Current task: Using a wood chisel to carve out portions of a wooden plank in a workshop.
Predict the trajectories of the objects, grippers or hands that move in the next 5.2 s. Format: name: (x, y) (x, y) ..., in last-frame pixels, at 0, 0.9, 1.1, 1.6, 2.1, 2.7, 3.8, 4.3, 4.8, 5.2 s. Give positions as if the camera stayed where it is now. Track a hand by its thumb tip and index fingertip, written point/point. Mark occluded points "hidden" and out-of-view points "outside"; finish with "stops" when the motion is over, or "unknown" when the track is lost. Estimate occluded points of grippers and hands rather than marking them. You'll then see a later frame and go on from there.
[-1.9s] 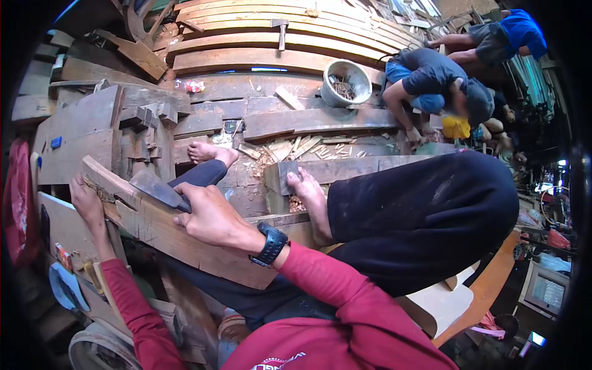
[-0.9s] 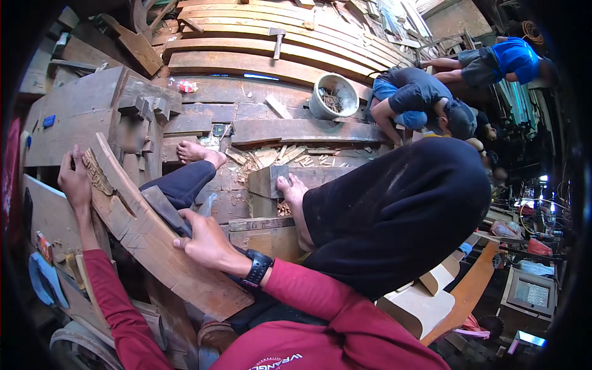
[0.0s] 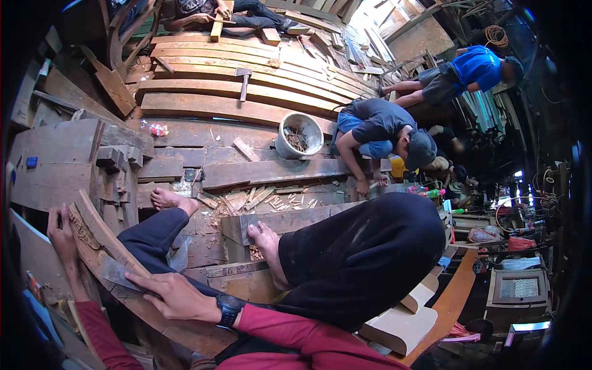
wide flat metal chisel: (128, 277) (129, 274) (126, 280) (139, 260) (139, 255) (135, 250) (129, 239) (118, 231) (129, 241) (124, 239)
curved wooden plank with carved notch: (134, 294) (134, 293) (134, 295) (142, 290) (138, 287) (138, 286) (136, 273) (140, 278) (143, 281) (139, 280)
left hand: (62, 207)/(64, 216) (63, 205)/(65, 215) (59, 210)/(61, 220) (68, 205)/(69, 215) (66, 204)/(68, 215) (69, 208)/(70, 217) (71, 201)/(70, 209) (71, 200)/(70, 206) (70, 201)/(69, 206) (67, 202)/(66, 209)
right hand: (150, 297)/(128, 268) (156, 293)/(127, 267) (154, 294)/(124, 269) (164, 279)/(137, 254) (163, 275)/(139, 248) (149, 270)/(136, 247) (136, 250)/(134, 236) (126, 241)/(123, 225) (136, 250)/(132, 235) (133, 250)/(129, 236)

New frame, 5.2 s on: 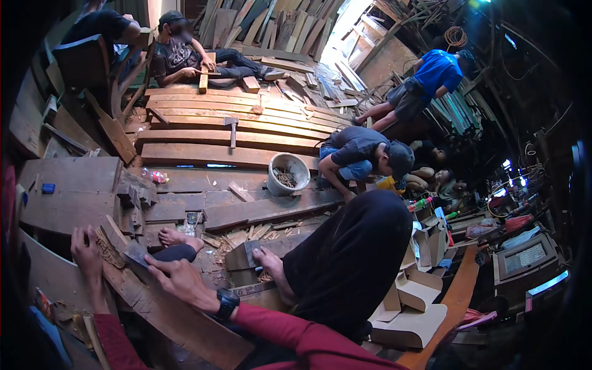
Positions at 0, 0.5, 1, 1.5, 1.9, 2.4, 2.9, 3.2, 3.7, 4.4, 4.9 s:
wide flat metal chisel: (145, 259) (150, 268) (146, 262) (144, 259) (142, 254) (149, 268) (148, 250) (154, 248) (164, 252) (167, 264) (181, 279)
curved wooden plank with carved notch: (155, 302) (161, 310) (162, 309) (160, 307) (161, 305) (164, 311) (163, 300) stops
left hand: (88, 227)/(85, 234) (88, 227)/(85, 236) (90, 227)/(87, 236) (90, 224)/(87, 232) (90, 225)/(88, 232) (91, 232)/(90, 238) (97, 224)/(95, 234) (101, 225)/(99, 234) (100, 223)/(98, 228) stops
right hand: (154, 268)/(150, 258) (155, 274)/(150, 263) (154, 273)/(150, 260) (153, 269)/(147, 256) (152, 267)/(147, 253) (161, 278)/(156, 266) (156, 260)/(150, 246) (163, 258)/(158, 241) (173, 263)/(171, 249) (177, 276)/(170, 261) (189, 289)/(181, 274)

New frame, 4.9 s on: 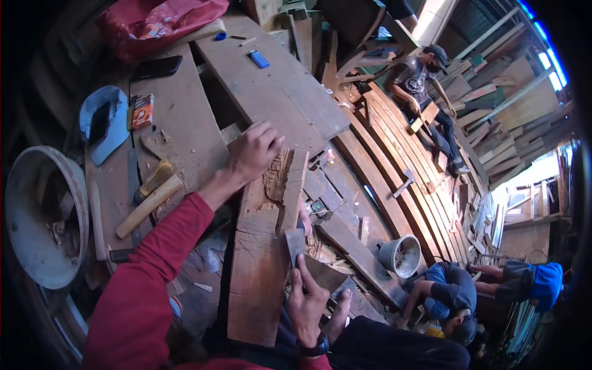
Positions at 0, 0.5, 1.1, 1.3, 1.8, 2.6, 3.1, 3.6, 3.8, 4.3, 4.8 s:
wide flat metal chisel: (298, 255) (300, 227) (308, 212) (305, 235) (310, 203) (304, 240) (306, 253) (296, 252) (301, 241) (298, 241) (296, 223)
right hand: (296, 268)/(303, 253) (296, 249)/(302, 234) (306, 229)/(314, 212) (303, 247)/(311, 229) (308, 221)/(317, 203) (303, 258)/(309, 239) (301, 276)/(307, 259) (293, 271)/(300, 251) (297, 261)/(304, 241) (294, 261)/(303, 238) (290, 247)/(300, 225)

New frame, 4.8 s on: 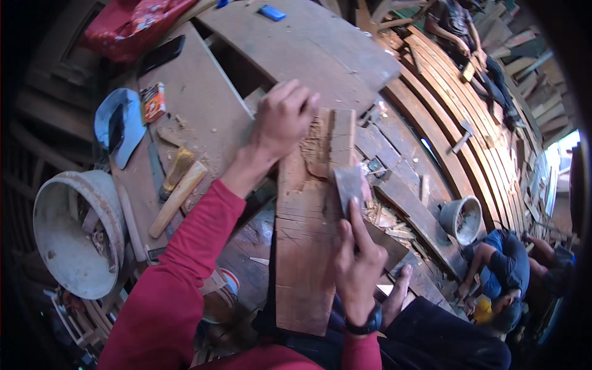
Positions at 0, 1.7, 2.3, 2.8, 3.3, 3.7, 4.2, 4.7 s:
wide flat metal chisel: (352, 198) (341, 197) (340, 186) (339, 215) (343, 187) (345, 190) (343, 211) (350, 194)
curved wooden plank with carved notch: (309, 224) (289, 225) (290, 225) (298, 225) (298, 223) (299, 222) (299, 226) (305, 227)
left hand: (316, 95)/(303, 100) (301, 84)/(285, 90) (300, 84)/(284, 91) (302, 88)/(289, 92) (305, 87)/(290, 91) (305, 87)/(290, 92) (305, 88)/(291, 92) (317, 95)/(302, 101)
right hand: (344, 227)/(356, 200) (336, 223)/(345, 201) (335, 215)/(345, 193) (331, 231)/(342, 207) (335, 216)/(347, 193) (337, 216)/(349, 194) (339, 227)/(348, 206) (343, 221)/(350, 201)

